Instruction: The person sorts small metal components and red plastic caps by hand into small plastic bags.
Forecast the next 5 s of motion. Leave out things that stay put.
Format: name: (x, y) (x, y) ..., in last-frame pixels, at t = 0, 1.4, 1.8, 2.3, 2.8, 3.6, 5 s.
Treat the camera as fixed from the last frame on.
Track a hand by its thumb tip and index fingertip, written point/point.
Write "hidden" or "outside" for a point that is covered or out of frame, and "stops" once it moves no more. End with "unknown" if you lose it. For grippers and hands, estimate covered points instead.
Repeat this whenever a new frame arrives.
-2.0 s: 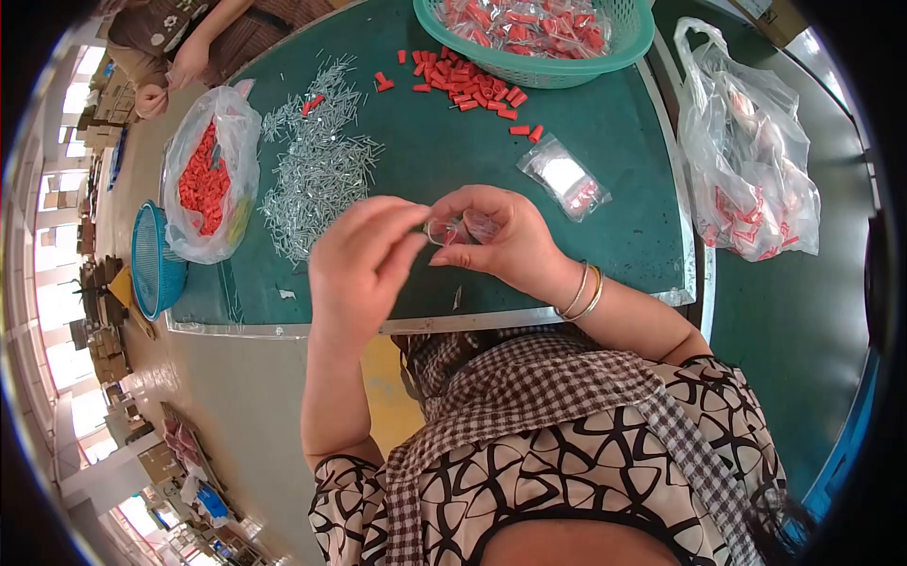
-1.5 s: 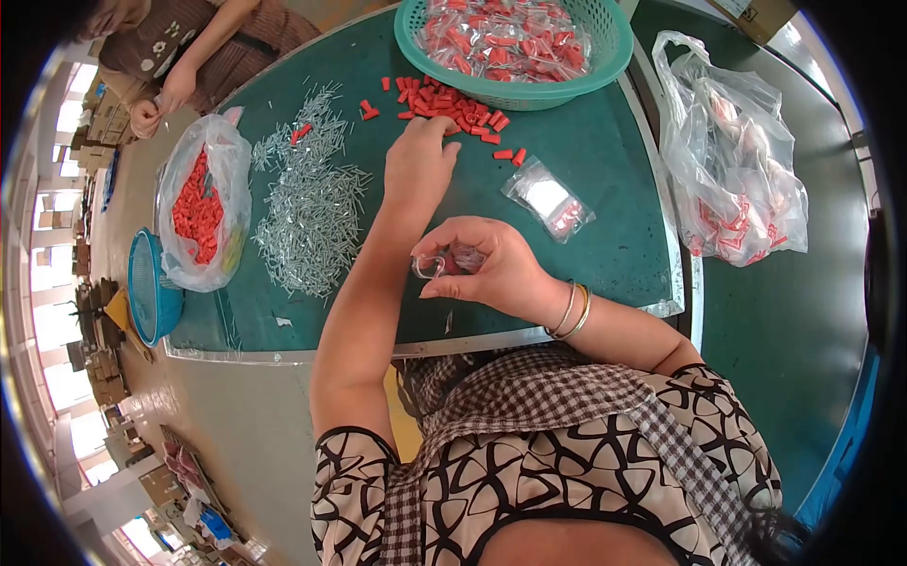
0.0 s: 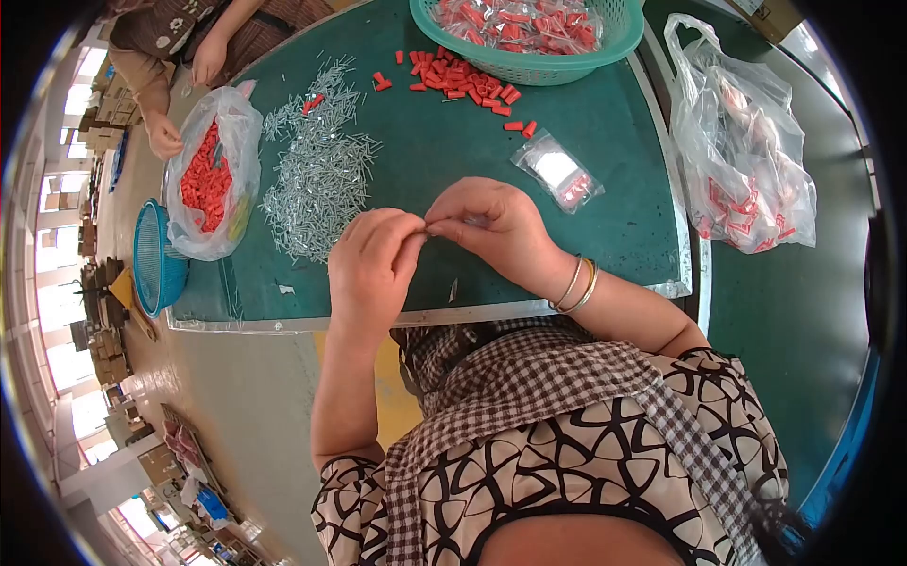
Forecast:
small clear zip bag: hidden hidden hidden (434, 216) (419, 211) (417, 207) (422, 240)
bunch of empty clear bags: (478, 221) (478, 181) (452, 209) (457, 224) (480, 212) hidden hidden
left hand: (413, 232)/(414, 221) (390, 90)/(389, 77) (432, 215)/(421, 207) (429, 218)/(424, 220) (392, 219)/(391, 222) (390, 213)/(397, 213) (407, 231)/(408, 227)
right hand: (435, 230)/(434, 219) (464, 177)/(435, 157) (444, 212)/(414, 186) (442, 205)/(422, 197) (477, 187)/(462, 183) (430, 264)/(407, 241) (430, 228)/(432, 234)

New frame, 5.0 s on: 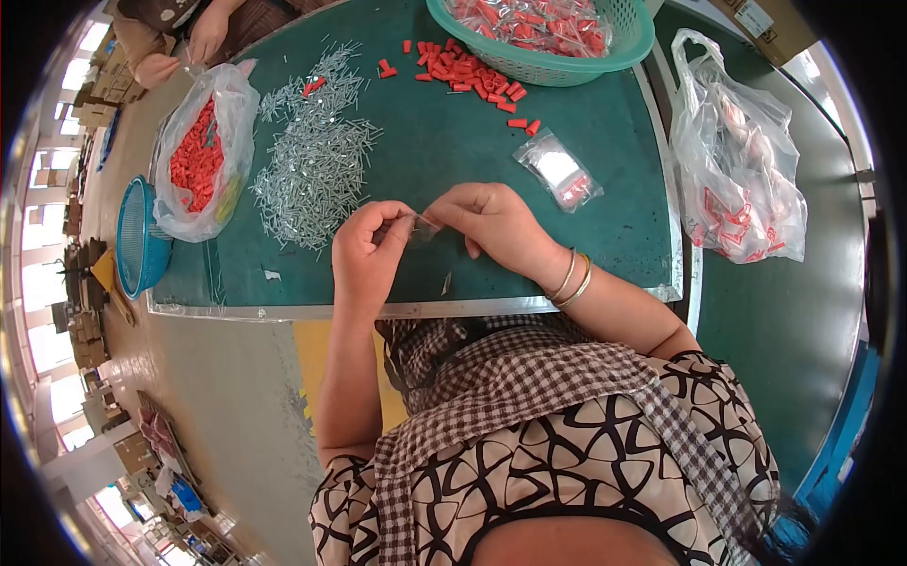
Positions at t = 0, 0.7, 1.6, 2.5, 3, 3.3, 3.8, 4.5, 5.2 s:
small clear zip bag: (421, 229) (417, 241) (425, 240) (419, 207) (424, 213) (420, 247) (430, 246) (440, 244) (433, 261)
bunch of empty clear bags: hidden (463, 220) (466, 224) (463, 228) (462, 234) (462, 239) (460, 248) stops
left hand: (405, 219)/(407, 215) (409, 224)/(413, 220) (422, 224)/(425, 222) (423, 233)/(415, 228) (409, 233)/(406, 235) (400, 243)/(399, 247) (408, 244)/(406, 249) (433, 262)/(433, 243) (422, 265)/(422, 255)
right hand: (431, 217)/(432, 224) (428, 232)/(431, 231) (429, 231)/(441, 238) (439, 231)/(442, 221) (443, 239)/(444, 221) (434, 268)/(406, 224) (431, 264)/(411, 229) (434, 245)/(413, 222) (425, 282)/(410, 252)

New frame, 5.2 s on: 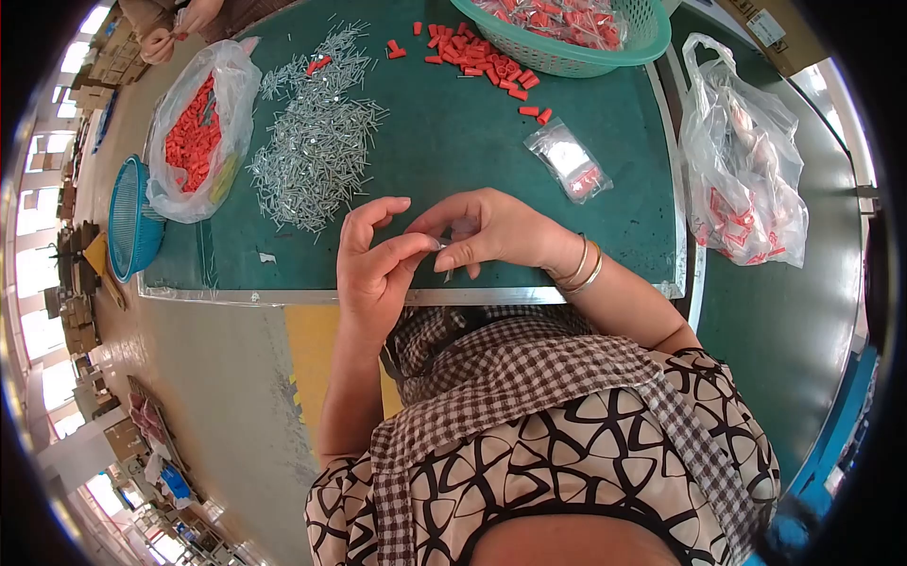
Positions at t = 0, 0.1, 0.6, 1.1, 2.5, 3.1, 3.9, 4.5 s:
small clear zip bag: (441, 246) (440, 247) (436, 240) (435, 234) (432, 236) (437, 212) (457, 220) (466, 201)
bunch of empty clear bags: (463, 229) (463, 230) (463, 229) (463, 225) (464, 226) (470, 207) (494, 212) (505, 200)
red plastic cap: (529, 110) (529, 110) (529, 110) (529, 110) (529, 110) (529, 110) (529, 110) (449, 95)
left hand: (428, 250)/(430, 240) (426, 251)/(428, 241) (421, 251)/(424, 241) (437, 255)/(431, 236) (364, 172)/(361, 170) (416, 209)/(412, 197) (483, 124)/(487, 115) (446, 105)/(448, 88)
right hand: (432, 268)/(415, 236) (432, 272)/(415, 239) (430, 273)/(418, 232) (430, 266)/(420, 236) (426, 268)/(412, 231) (430, 245)/(425, 200) (456, 265)/(433, 205) (461, 247)/(442, 187)

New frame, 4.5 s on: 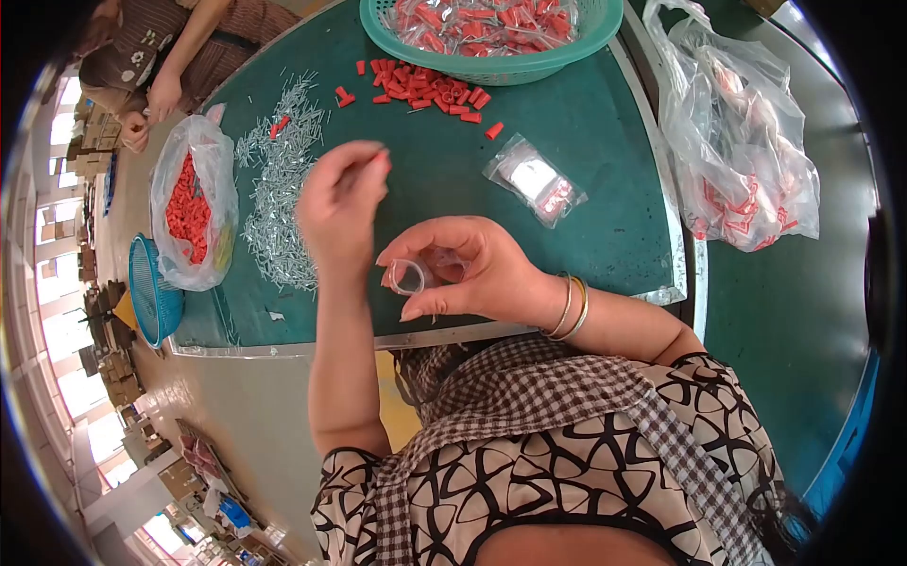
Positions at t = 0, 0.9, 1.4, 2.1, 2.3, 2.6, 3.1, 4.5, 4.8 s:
small clear zip bag: (407, 276) (405, 288) (394, 286) (380, 281) (372, 281) (370, 286) (366, 273) (387, 282) (385, 289)
bunch of empty clear bags: (446, 265) (444, 274) (428, 274) (436, 261) (436, 260) (431, 280) (430, 280) (432, 272) (431, 282)
red plastic cap: (380, 158) (408, 283) hidden hidden hidden hidden hidden hidden hidden
red plastic cap: (495, 130) (496, 126) (387, 285) hidden hidden hidden hidden hidden hidden
left hand: (380, 169)/(377, 151) (488, 129)/(485, 119) (364, 298)/(359, 278) (383, 297)/(380, 289) (374, 290)/(365, 289) (379, 295)/(370, 292) (375, 288)/(368, 284) (385, 294)/(378, 289) (382, 299)/(382, 293)
right hand: (408, 322)/(381, 266) (411, 331)/(382, 278) (394, 322)/(373, 275) (395, 310)/(374, 239) (395, 313)/(375, 244) (396, 307)/(378, 263) (392, 306)/(377, 267) (408, 282)/(399, 274) (399, 294)/(395, 282)

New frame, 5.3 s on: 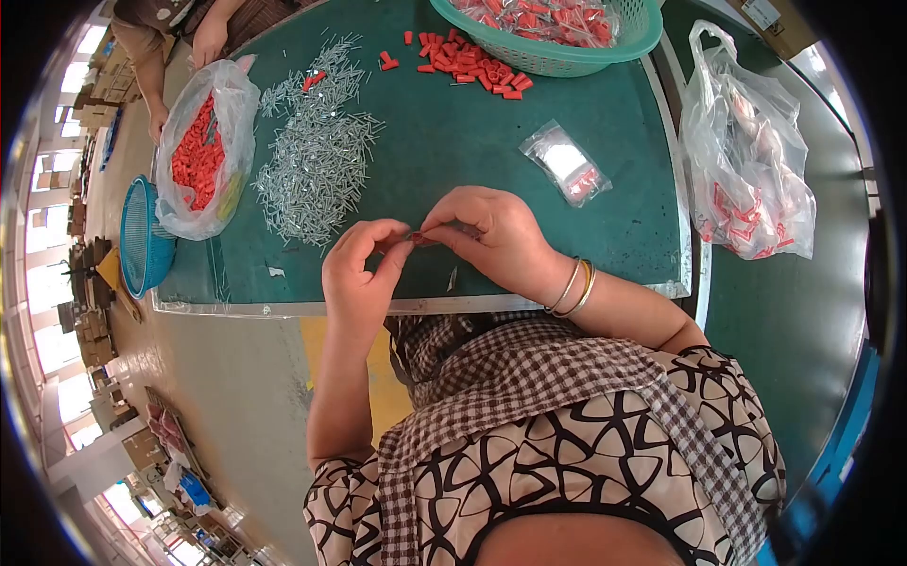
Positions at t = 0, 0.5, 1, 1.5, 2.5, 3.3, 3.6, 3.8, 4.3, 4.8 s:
small clear zip bag: hidden hidden hidden hidden hidden (455, 200) (428, 222) (411, 215) (386, 197) (402, 208)
bunch of empty clear bags: (469, 229) (470, 227) (470, 224) (466, 229) outside (467, 176) (495, 180) (489, 187) (475, 207) (461, 228)
left hand: (406, 244)/(402, 230) (420, 251)/(417, 237) (406, 239)/(406, 225) (411, 242)/(410, 237) (386, 238)/(388, 231) (450, 215)/(442, 208) (405, 218)/(404, 209) (390, 219)/(383, 217) (382, 205)/(372, 215) (382, 209)/(378, 198)
right hand: (435, 237)/(434, 226) (437, 238)/(438, 231) (434, 234)/(435, 225) (434, 240)/(435, 231) outside (454, 169)/(434, 148) (485, 151)/(496, 173) (441, 180)/(468, 212) (419, 255)/(409, 229) (428, 228)/(429, 222)

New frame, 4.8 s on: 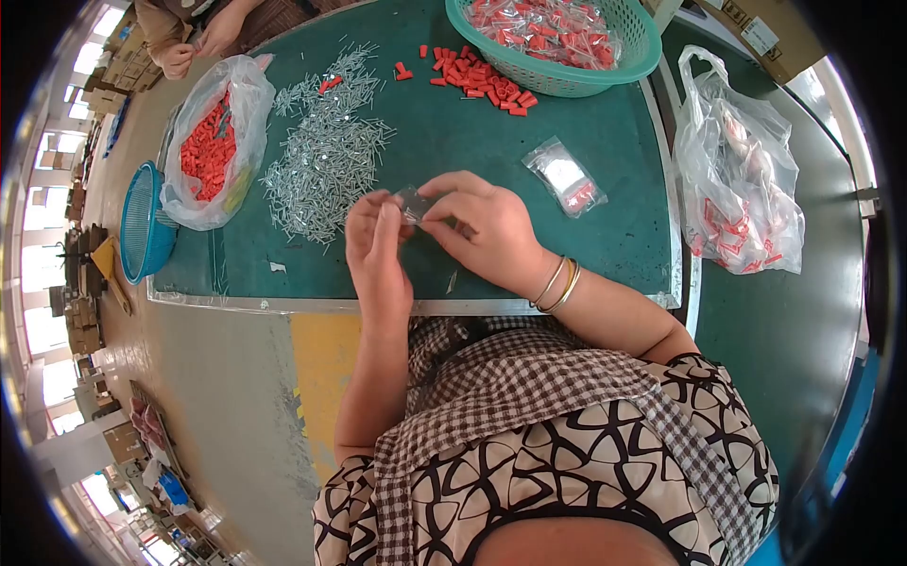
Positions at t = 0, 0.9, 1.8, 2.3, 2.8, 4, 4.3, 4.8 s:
small clear zip bag: (411, 207) (413, 248) (410, 244) (405, 214) (391, 215) (423, 246) (418, 240) (416, 249)
bunch of empty clear bags: (465, 229) (459, 222) (461, 224) (462, 225) (470, 213) (452, 245) (454, 236) (450, 247)
left hand: (392, 206)/(388, 197) (403, 229)/(402, 204) (399, 233)/(391, 190) (415, 229)/(408, 225) (387, 232)/(382, 234) (409, 264)/(418, 245) (362, 242)/(360, 226) (336, 220)/(332, 212)
right hand: (434, 227)/(436, 221) (424, 232)/(425, 227) (423, 227)/(421, 233) (433, 229)/(437, 221) (447, 216)/(452, 203) (421, 267)/(407, 233) (421, 262)/(408, 228) (420, 275)/(408, 238)

